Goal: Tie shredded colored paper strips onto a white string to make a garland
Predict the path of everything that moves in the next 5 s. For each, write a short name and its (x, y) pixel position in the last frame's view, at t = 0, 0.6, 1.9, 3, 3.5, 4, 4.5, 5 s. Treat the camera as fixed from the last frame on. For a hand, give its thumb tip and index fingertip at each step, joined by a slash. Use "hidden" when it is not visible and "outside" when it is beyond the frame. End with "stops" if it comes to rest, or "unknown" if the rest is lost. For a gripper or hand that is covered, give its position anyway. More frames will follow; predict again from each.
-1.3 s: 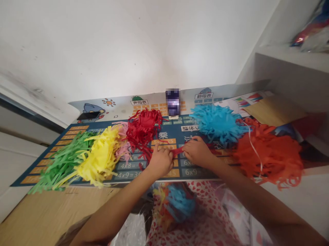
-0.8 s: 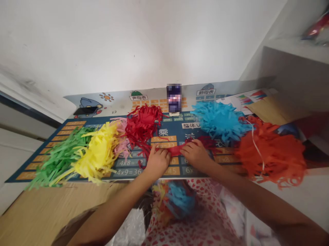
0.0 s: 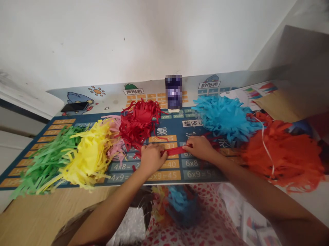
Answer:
left hand: (166, 152)/(163, 154) (171, 155)/(173, 153) (166, 152)/(165, 154) (175, 153)/(172, 153) (171, 154)/(171, 154) (166, 158)/(169, 156) (166, 156)/(166, 157) (167, 154)/(165, 158)
right hand: (184, 146)/(189, 149) (185, 144)/(187, 144) (186, 146)/(187, 147) (181, 148)/(184, 149) (182, 149)/(182, 151) (188, 151)/(187, 152) (188, 149)/(189, 151) (188, 149)/(190, 151)

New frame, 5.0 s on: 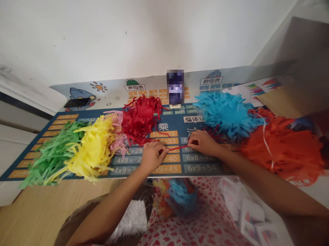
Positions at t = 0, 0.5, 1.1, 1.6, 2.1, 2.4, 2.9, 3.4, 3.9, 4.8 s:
red fringed paper sheet: (177, 148) (179, 148) (178, 145) (177, 151) (182, 168) (181, 169) (176, 162) (178, 161) (176, 153) (173, 173)
left hand: (168, 149)/(165, 152) (174, 154)/(178, 151) (178, 151)/(176, 152) (176, 154)/(179, 152) (176, 161)/(180, 162) (177, 158)/(178, 160) (169, 153)/(171, 152) (173, 153)/(173, 154) (173, 154)/(179, 148) (175, 161)/(181, 164)
right hand: (189, 144)/(190, 146) (186, 145)/(187, 147) (180, 147)/(182, 149) (179, 153)/(178, 154) (180, 167)/(183, 163) (179, 159)/(182, 157) (177, 157)/(174, 149) (182, 154)/(175, 151) (181, 157)/(173, 148) (173, 157)/(175, 159)

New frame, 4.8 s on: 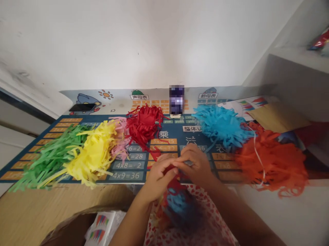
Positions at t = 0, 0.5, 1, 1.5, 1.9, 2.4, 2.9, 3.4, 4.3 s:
red fringed paper sheet: (174, 176) (147, 155) (164, 158) (174, 153) (178, 156) (181, 158) (181, 158) (177, 160) (175, 167)
left hand: (176, 165)/(181, 169) (136, 143)/(140, 142) (164, 153)/(166, 149) (174, 153)/(178, 151) (178, 156)/(180, 160) (180, 158)/(182, 161) (180, 158)/(182, 160) (179, 160)/(180, 163) (179, 165)/(180, 167)
right hand: (175, 161)/(176, 163) (194, 124)/(193, 124) (199, 124)/(197, 125) (182, 151)/(178, 150) (184, 156)/(182, 152) (185, 156)/(184, 155) (184, 157)/(184, 157) (184, 158)/(183, 157) (186, 162)/(185, 163)

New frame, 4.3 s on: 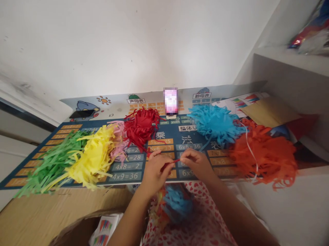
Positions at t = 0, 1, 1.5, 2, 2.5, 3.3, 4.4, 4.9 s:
red fringed paper sheet: (170, 165) (162, 171) (161, 173) (155, 170) (159, 175) (152, 181) (142, 175) (145, 175)
white string: (249, 149) (249, 149) (249, 149) (253, 146) (250, 147) (173, 149) (154, 165) (156, 166)
left hand: (173, 163)/(174, 164) (164, 156)/(164, 159) (168, 161)/(170, 163) (155, 153)/(159, 154) (160, 160)/(161, 161) (153, 160)/(155, 166) (141, 156)/(140, 156) (143, 157)/(142, 156)
right hand: (180, 159)/(179, 160) (173, 127)/(172, 122) (175, 98)/(174, 102) (240, 123)/(238, 127) (244, 135)/(239, 139) (208, 119)/(208, 123) (154, 159)/(151, 164) (154, 160)/(153, 168)

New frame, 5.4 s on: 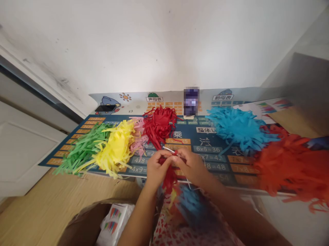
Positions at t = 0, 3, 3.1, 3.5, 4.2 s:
red fringed paper sheet: (170, 174) (173, 178) (173, 179) (174, 177) (177, 176)
pink fringed paper sheet: (138, 137) (138, 137) (138, 137) (138, 134) (144, 125)
white string: (176, 154) hidden hidden hidden (197, 180)
left hand: (172, 156)/(171, 156) (127, 132)/(129, 126) (123, 130)/(127, 124) (142, 139)/(140, 138) (151, 135)/(148, 134)
right hand: (174, 157)/(174, 158) (174, 180)/(167, 172) (174, 180)/(168, 172) (174, 180)/(168, 172) (187, 150)/(183, 137)

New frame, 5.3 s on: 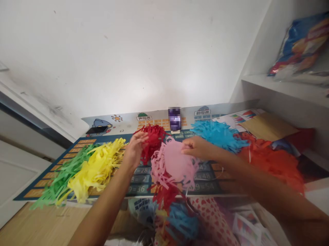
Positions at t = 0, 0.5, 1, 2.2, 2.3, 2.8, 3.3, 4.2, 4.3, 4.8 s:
pink fringed paper sheet: (176, 163) (179, 171) (178, 169) (179, 159) (181, 165) (181, 162) (182, 163) (183, 164) stops
left hand: (149, 141)/(151, 137) (174, 162)/(173, 153) (176, 163)/(172, 162) (171, 166)/(170, 164) (158, 169)/(157, 168) (186, 183)/(190, 168) (176, 160)/(173, 163) (177, 160)/(173, 164) (177, 160)/(173, 164) (179, 161)/(182, 158)
right hand: (181, 153)/(187, 155) (185, 155)/(180, 151) (185, 156)/(183, 157) (193, 170)/(190, 172) (191, 173)/(188, 175) (192, 175)/(188, 177) (188, 159)/(191, 162) (191, 160)/(193, 162) (191, 159)/(193, 162) (191, 159)/(190, 154)

